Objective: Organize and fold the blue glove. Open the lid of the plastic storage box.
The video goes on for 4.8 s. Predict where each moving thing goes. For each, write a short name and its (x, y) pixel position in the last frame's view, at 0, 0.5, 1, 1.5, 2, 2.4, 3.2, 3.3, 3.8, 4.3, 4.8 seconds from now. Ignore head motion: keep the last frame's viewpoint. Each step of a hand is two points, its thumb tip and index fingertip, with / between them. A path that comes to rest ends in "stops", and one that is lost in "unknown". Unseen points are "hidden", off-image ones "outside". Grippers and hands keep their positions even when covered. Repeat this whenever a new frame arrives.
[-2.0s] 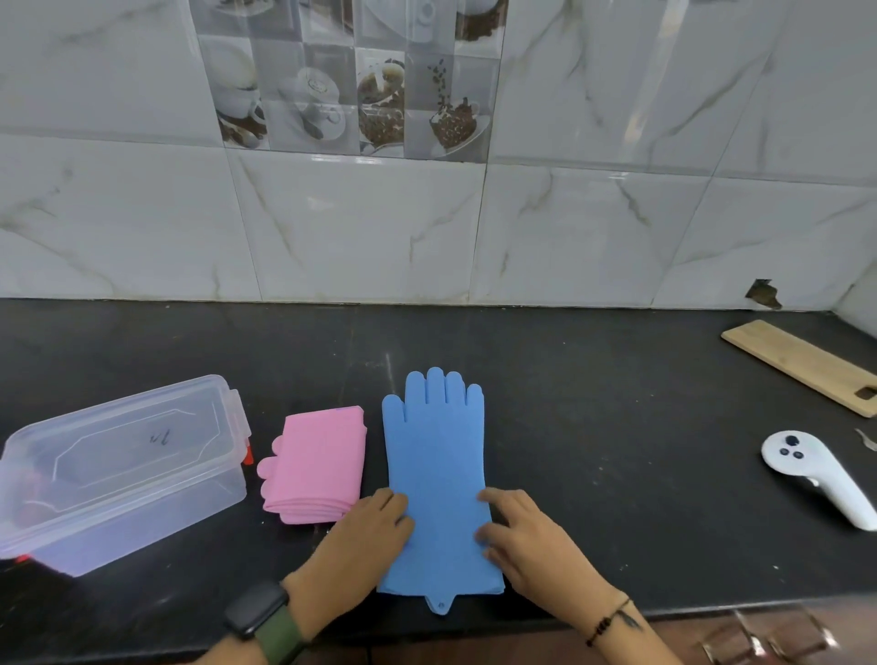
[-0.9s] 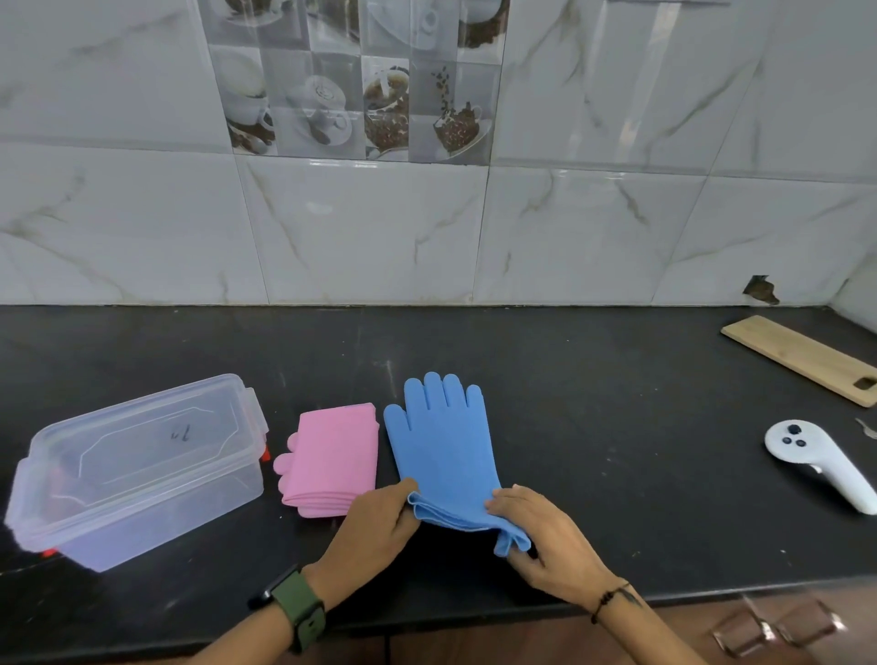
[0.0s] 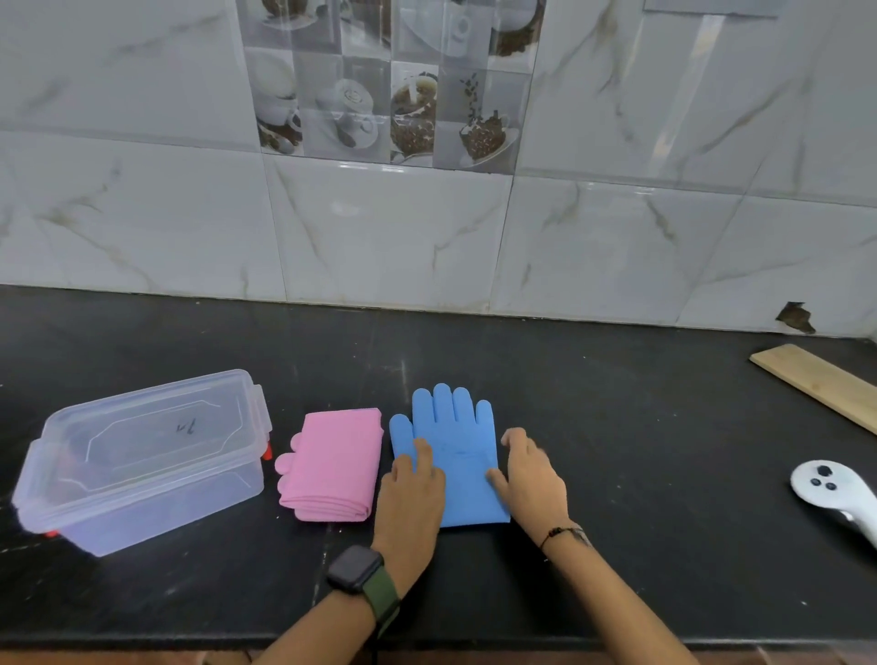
blue rubber glove: (449, 458) (452, 454) (469, 499) (469, 498) (467, 474) (462, 463) (449, 468) (440, 470) (418, 471) (424, 488) (430, 472)
left hand: (417, 494)/(426, 463) (403, 492)/(432, 454) (425, 535)/(448, 518) (427, 499)/(446, 500) (429, 473)/(417, 481) (427, 436)/(410, 439) (430, 491)/(419, 479) (432, 501)/(416, 486) (424, 512)/(397, 491) (423, 523)/(398, 468) (162, 411)/(142, 388)
right hand: (495, 463)/(502, 444) (504, 492)/(469, 458) (528, 549)/(494, 520) (512, 512)/(504, 521) (510, 458)/(514, 479) (506, 436)/(512, 454) (451, 437)/(462, 435) (436, 437)/(443, 430) (407, 429)/(391, 399) (398, 434)/(392, 402) (289, 367)/(287, 378)

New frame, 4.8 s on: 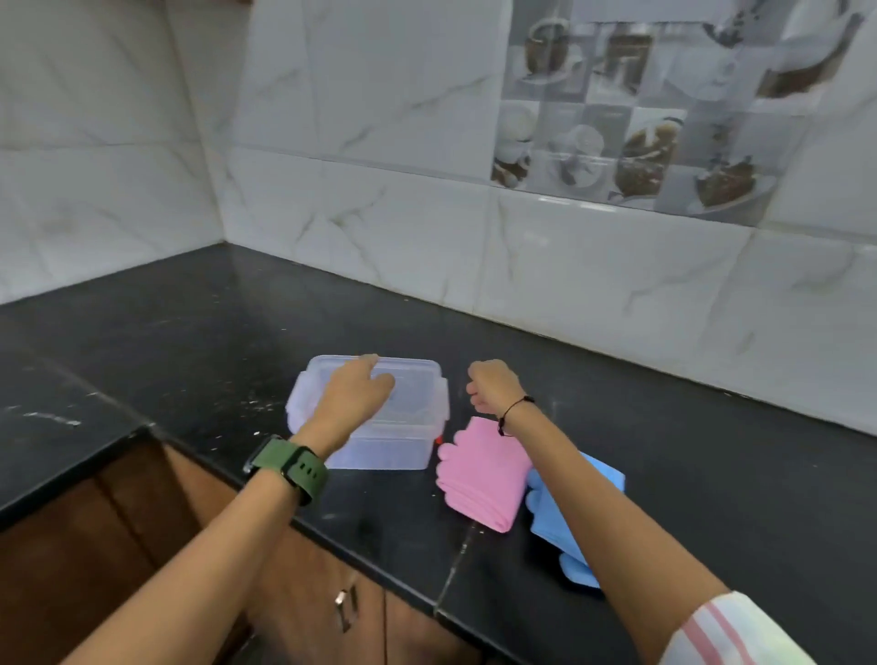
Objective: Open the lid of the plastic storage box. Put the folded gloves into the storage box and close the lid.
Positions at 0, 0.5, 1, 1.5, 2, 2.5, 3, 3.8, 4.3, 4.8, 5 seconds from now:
clear plastic storage box: (373, 425) (369, 428) (368, 410) (574, 379) (746, 534) (728, 550) (736, 547) stops
clear plastic lid: (373, 394) (369, 396) (368, 380) (586, 340) (767, 492) (748, 513) (773, 531) outside stops
left hand: (385, 376)/(374, 356) (295, 394)/(296, 408) (294, 391)/(290, 389) (508, 328)/(504, 321) (662, 452)/(648, 444) (642, 467)/(640, 462) (630, 474)/(636, 466) (585, 653)/(599, 656) (595, 487)/(620, 492) (598, 468)/(604, 447) (601, 485)/(595, 472)
right hand: (474, 371)/(472, 379) (444, 380)/(442, 387) (442, 377)/(446, 382) (674, 371)/(685, 365) outside outside outside outside (680, 591)/(663, 577) (577, 562)/(594, 570) (579, 553)/(583, 557)

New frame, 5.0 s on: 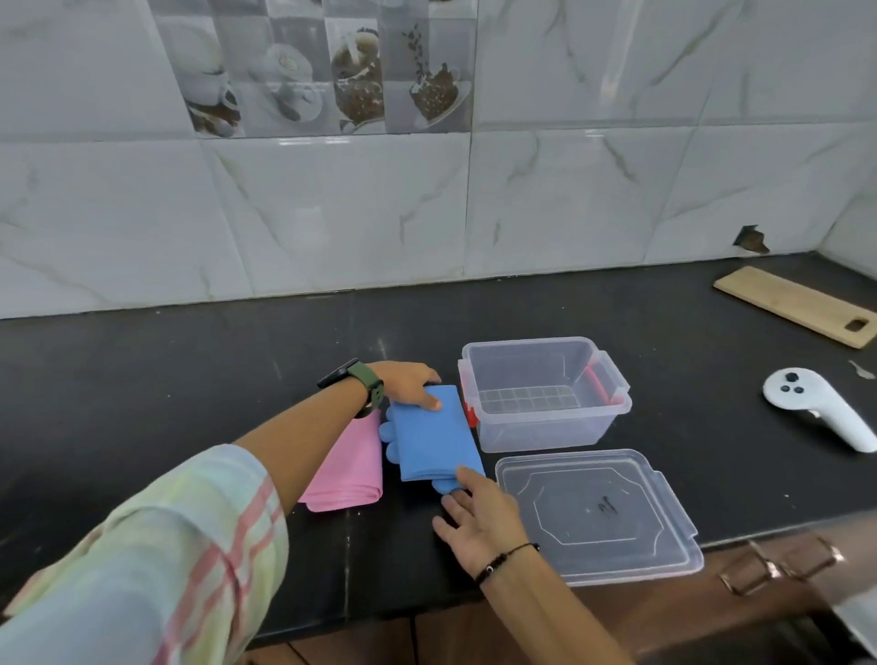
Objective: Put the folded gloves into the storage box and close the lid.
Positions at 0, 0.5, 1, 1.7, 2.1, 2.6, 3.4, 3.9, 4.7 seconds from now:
blue rubber glove: (433, 437) (429, 428) (426, 426) (395, 379) (510, 295) (570, 364) (568, 391) (555, 392) hidden
left hand: (442, 405)/(434, 395) (442, 405)/(427, 405) (440, 399)/(433, 392) (423, 351)/(409, 351) (477, 271)/(478, 283) (515, 372)/(529, 367) (518, 380)/(514, 390) (535, 412)/(529, 397) (348, 477)/(337, 482)
right hand: (447, 476)/(452, 474) (436, 450)/(447, 451) (428, 442)/(445, 444) (397, 401)/(408, 400) (542, 304)/(540, 302) (580, 359)/(579, 361) (568, 375)/(562, 365) (546, 423)/(541, 411) (327, 414)/(353, 408)

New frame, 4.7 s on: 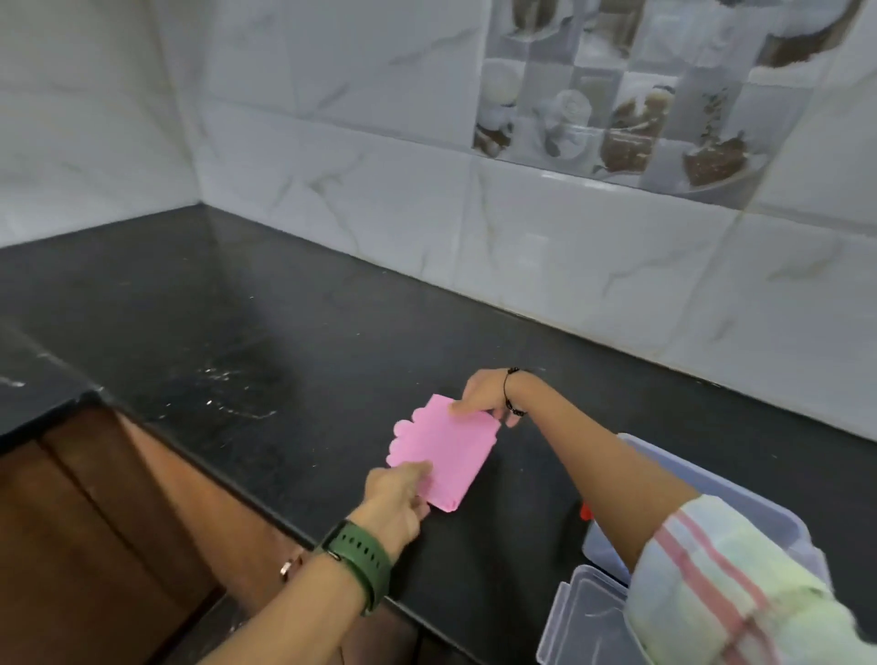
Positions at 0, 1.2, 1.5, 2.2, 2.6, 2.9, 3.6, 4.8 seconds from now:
folded pink rubber glove: (444, 451) (694, 421) (701, 511) (689, 537) (698, 540) (694, 533) stops
clear plastic storage box: (713, 518) (713, 518) (713, 518) (713, 518) (713, 518) (713, 518) (713, 518) (687, 549)
clear plastic lid: (592, 624) (592, 624) (592, 624) (592, 624) (592, 624) (592, 624) outside (701, 517)
left hand: (435, 474)/(424, 471) (653, 422)/(655, 412) (659, 478)/(667, 475) (651, 475)/(652, 481) (647, 485)/(662, 467) (600, 602)/(591, 620) (569, 621)/(558, 625) (609, 429)/(595, 450)
right hand: (449, 411)/(472, 420) (730, 427)/(722, 419) (742, 524)/(757, 533) (730, 554)/(737, 563) (779, 573)/(769, 547) outside outside (824, 531)/(832, 554)

